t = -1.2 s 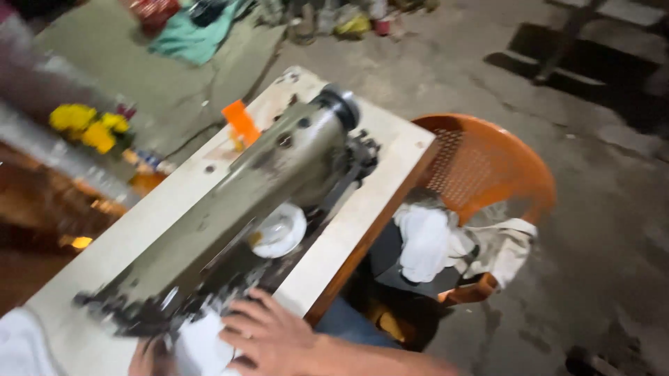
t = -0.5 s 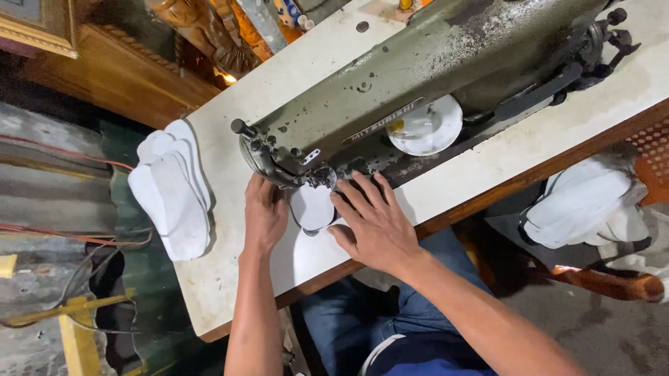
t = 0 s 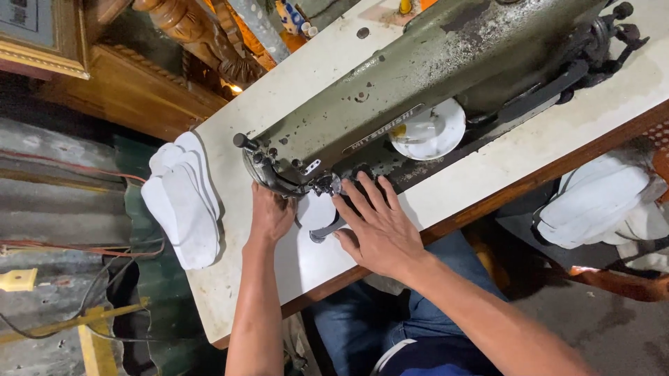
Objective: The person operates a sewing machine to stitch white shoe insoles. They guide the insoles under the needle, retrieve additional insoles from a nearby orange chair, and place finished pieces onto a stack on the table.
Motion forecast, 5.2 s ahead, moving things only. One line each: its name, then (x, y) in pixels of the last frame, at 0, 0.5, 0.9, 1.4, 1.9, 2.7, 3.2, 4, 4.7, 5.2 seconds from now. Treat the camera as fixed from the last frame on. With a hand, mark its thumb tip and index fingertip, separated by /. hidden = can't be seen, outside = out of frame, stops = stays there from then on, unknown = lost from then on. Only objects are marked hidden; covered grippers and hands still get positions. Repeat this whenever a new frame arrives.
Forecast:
white shoe insole: (315, 207) (314, 204) (313, 204) (311, 203) (304, 203) (287, 210) (287, 221) (311, 241) (322, 238) (325, 232)
left hand: (281, 194)/(291, 179) (283, 192)/(289, 175) (284, 193)/(286, 175) (287, 194)/(283, 175) (282, 197)/(277, 181) (280, 234)/(272, 216) (288, 254)/(272, 238) (325, 294)/(305, 278) (340, 305)/(331, 286) (339, 294)/(334, 281)

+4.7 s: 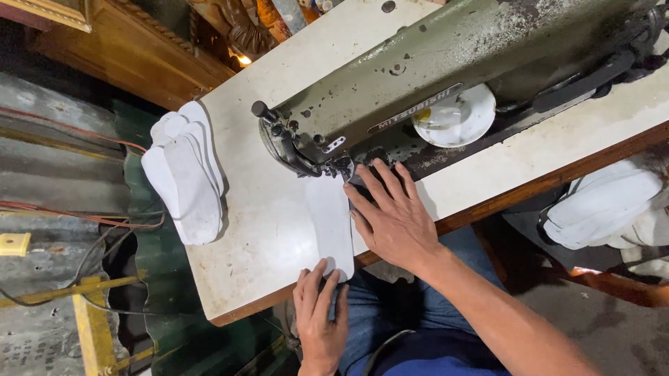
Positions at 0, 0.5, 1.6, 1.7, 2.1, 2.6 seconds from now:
white shoe insole: (330, 220) (334, 214) (333, 203) (334, 202) (331, 199) (332, 196)
left hand: (344, 289)/(337, 269) (345, 278)/(341, 265) (340, 262)/(338, 246) (340, 261)/(337, 245) (336, 255)/(333, 240) (339, 248)/(334, 234)

